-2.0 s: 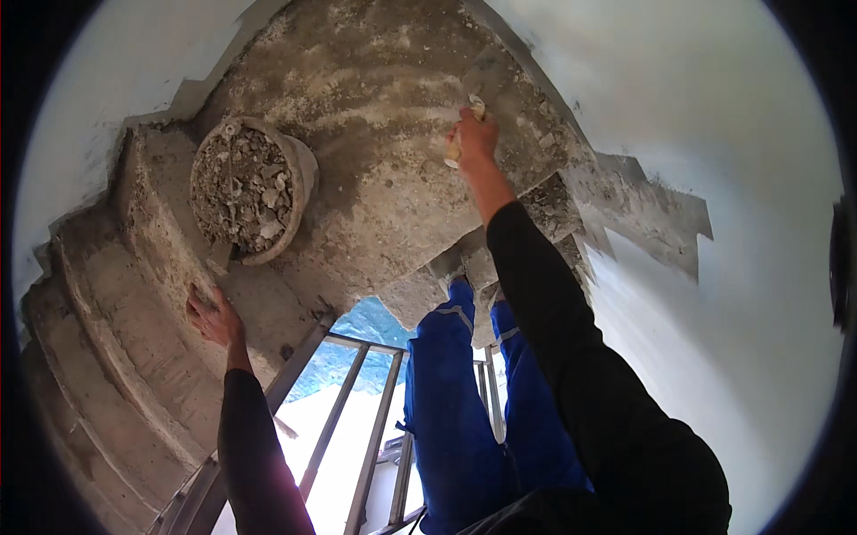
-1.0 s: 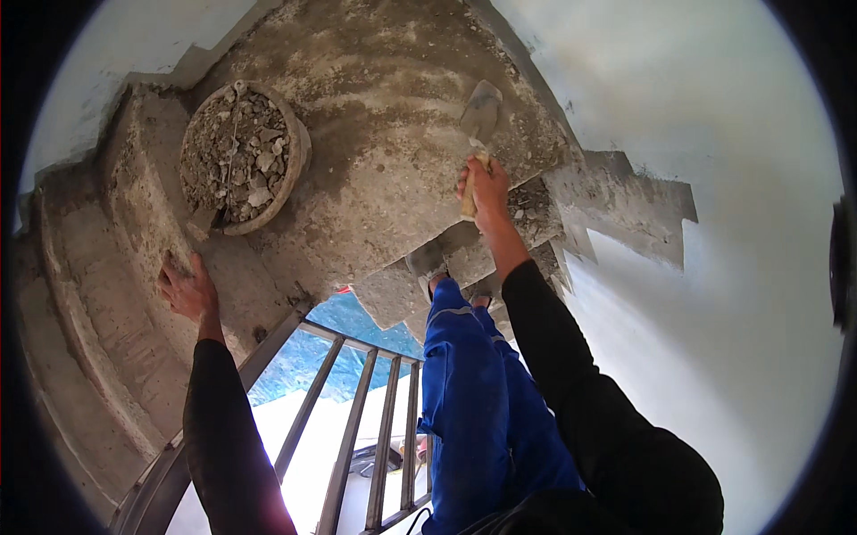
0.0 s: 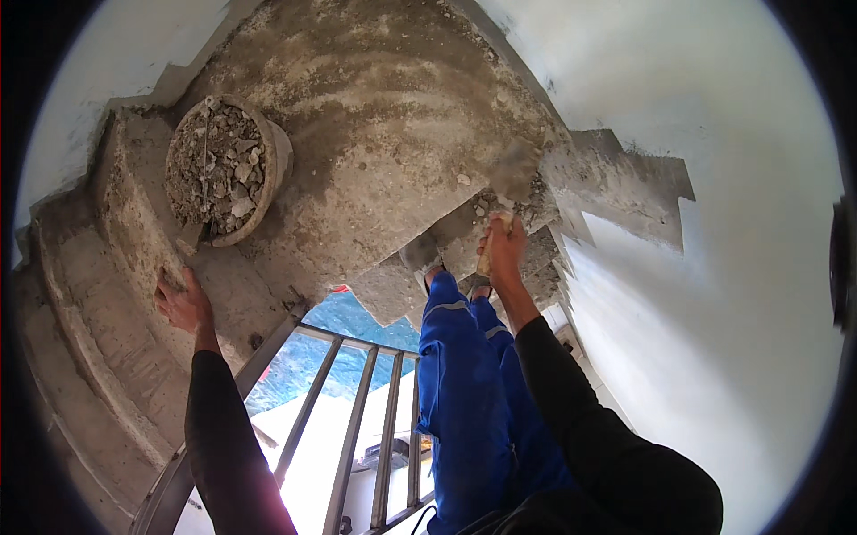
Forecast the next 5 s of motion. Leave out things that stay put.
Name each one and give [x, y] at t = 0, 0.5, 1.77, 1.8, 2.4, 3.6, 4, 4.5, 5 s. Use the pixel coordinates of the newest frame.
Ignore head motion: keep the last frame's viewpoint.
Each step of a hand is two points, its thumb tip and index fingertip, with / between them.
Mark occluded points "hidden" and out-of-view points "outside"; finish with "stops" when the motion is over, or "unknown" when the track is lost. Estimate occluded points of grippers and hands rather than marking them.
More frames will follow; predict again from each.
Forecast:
metal trowel with wooden handle: [509, 191] [515, 165] [455, 72] [461, 77] [437, 58] [454, 64] [465, 93] [494, 123] [524, 171]
right hand: [487, 215]/[489, 220] [500, 189]/[499, 193] [441, 86]/[441, 91] [443, 94]/[443, 98] [417, 63]/[418, 70] [438, 85]/[439, 91] [456, 120]/[459, 127] [488, 147]/[489, 153] [507, 194]/[507, 198]

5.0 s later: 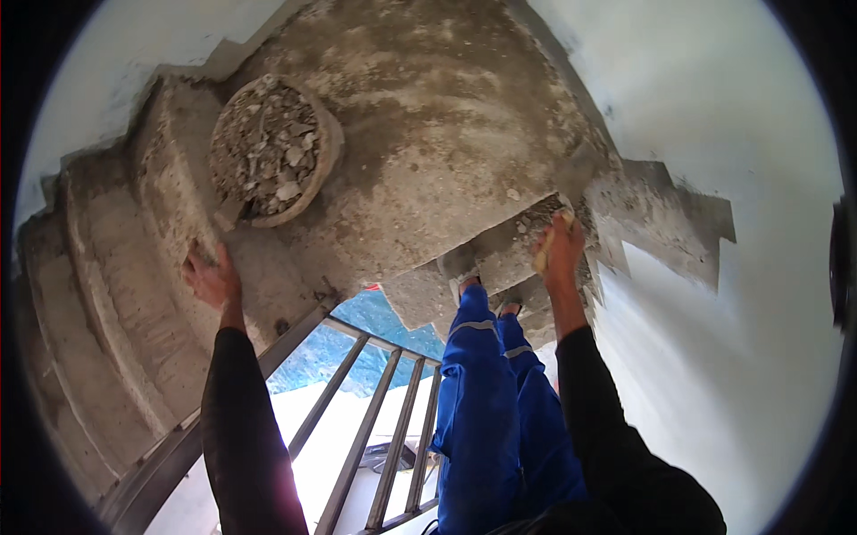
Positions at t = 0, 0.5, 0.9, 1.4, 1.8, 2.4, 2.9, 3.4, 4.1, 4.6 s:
metal trowel with wooden handle: [568, 191] [522, 223] [401, 176] [461, 158] [485, 127] [483, 137] [333, 20] outside outside outside
right hand: [549, 213]/[549, 216] [505, 253]/[508, 256] [401, 212]/[410, 211] [457, 187]/[460, 193] [466, 149]/[466, 153] [482, 171]/[486, 176] [330, 36]/[339, 40] [368, 5]/[375, 9] outside/[383, 3] outside

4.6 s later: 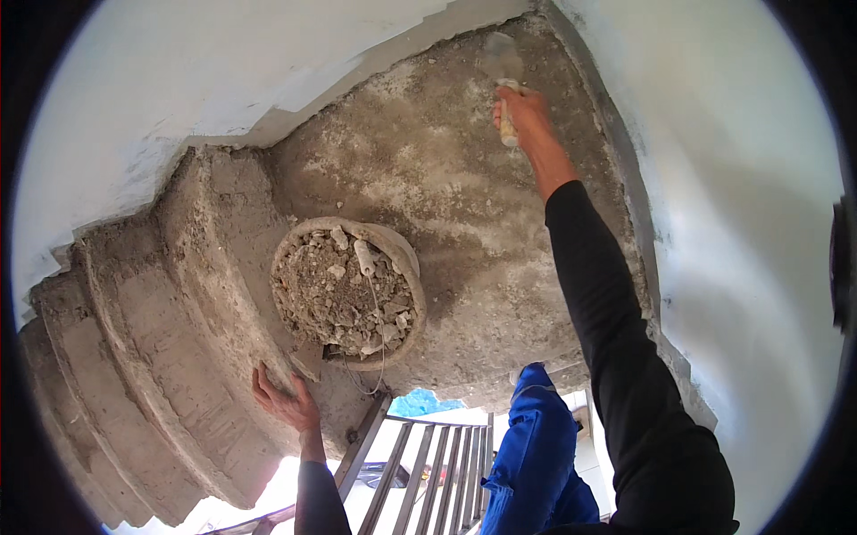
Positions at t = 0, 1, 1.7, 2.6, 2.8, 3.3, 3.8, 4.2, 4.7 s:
metal trowel with wooden handle: [502, 72] [541, 168] [577, 257] [606, 339] [607, 332] [457, 391] [534, 353] [534, 347] [569, 351]
right hand: [498, 88]/[499, 95] [534, 196]/[534, 201] [567, 285]/[565, 287] [590, 355]/[585, 353] [589, 360]/[586, 357] [474, 407]/[479, 399] [528, 373]/[532, 367] [542, 366]/[546, 361] [558, 368]/[558, 371]

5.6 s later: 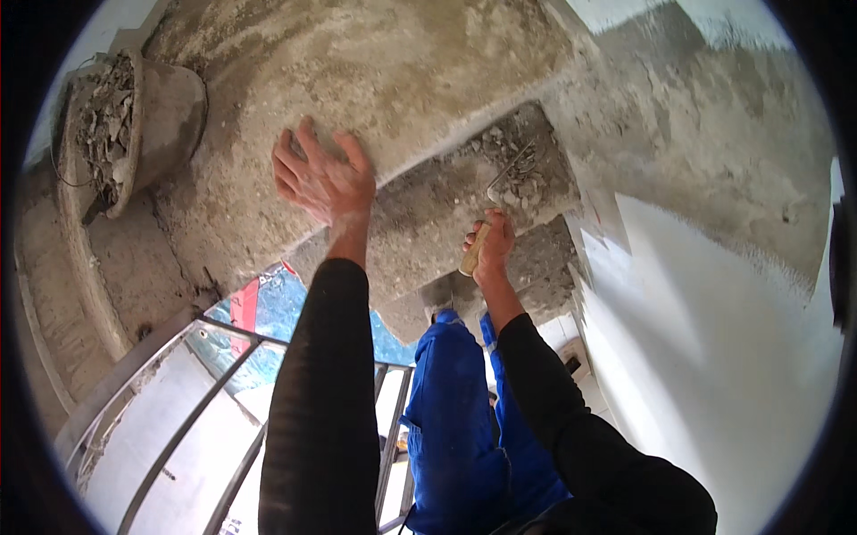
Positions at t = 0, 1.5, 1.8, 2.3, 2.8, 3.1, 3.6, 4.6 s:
metal trowel with wooden handle: [495, 191] [452, 217] [462, 220] [464, 214] [497, 229] [494, 188] [510, 183] [505, 180]
right hand: [496, 207]/[487, 208] [466, 245]/[468, 243] [480, 245]/[490, 239] [477, 242]/[485, 238] [494, 257]/[494, 266] [508, 214]/[517, 212] [505, 214]/[514, 212] [502, 212]/[512, 205]

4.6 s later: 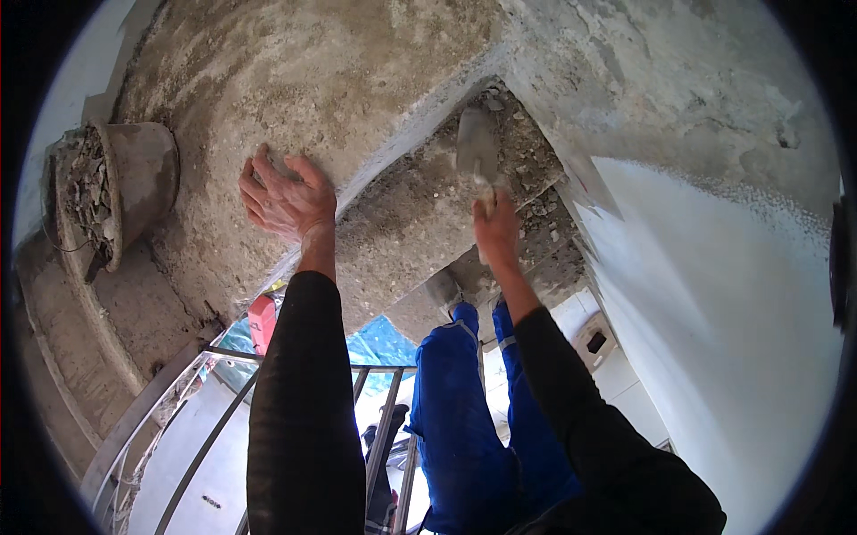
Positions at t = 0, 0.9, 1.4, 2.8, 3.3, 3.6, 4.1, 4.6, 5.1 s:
metal trowel with wooden handle: [478, 165] [497, 154] [505, 185] [485, 147] [483, 164] [521, 209] [520, 217] [500, 232] [499, 158]
right hand: [480, 198]/[491, 189] [489, 197]/[502, 192] [492, 217]/[492, 217] [480, 173]/[471, 187] [481, 195]/[477, 211] [515, 236]/[507, 249] [523, 245]/[520, 259] [504, 256]/[510, 261] [500, 194]/[489, 199]

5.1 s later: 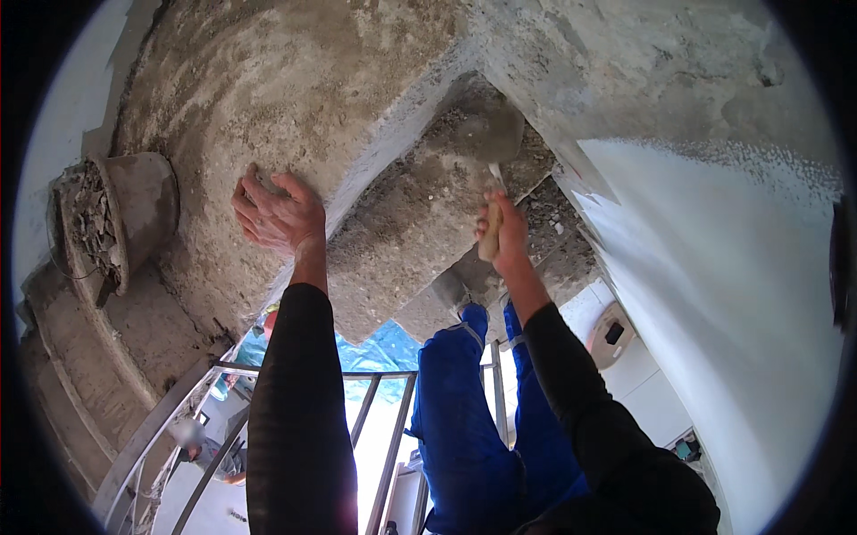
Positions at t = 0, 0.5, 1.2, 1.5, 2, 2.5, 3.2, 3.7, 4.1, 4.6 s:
metal trowel with wooden handle: [494, 154] [503, 143] [514, 167] [503, 172] [535, 208] [517, 224] [497, 204] [456, 176] [498, 182] [479, 212]
right hand: [499, 190]/[488, 196] [513, 178]/[491, 182] [527, 199]/[505, 202] [519, 210]/[496, 216] [539, 239]/[536, 250] [528, 276]/[535, 261] [496, 250]/[501, 244] [467, 219]/[473, 213] [512, 221]/[513, 221] [502, 249]/[506, 248]

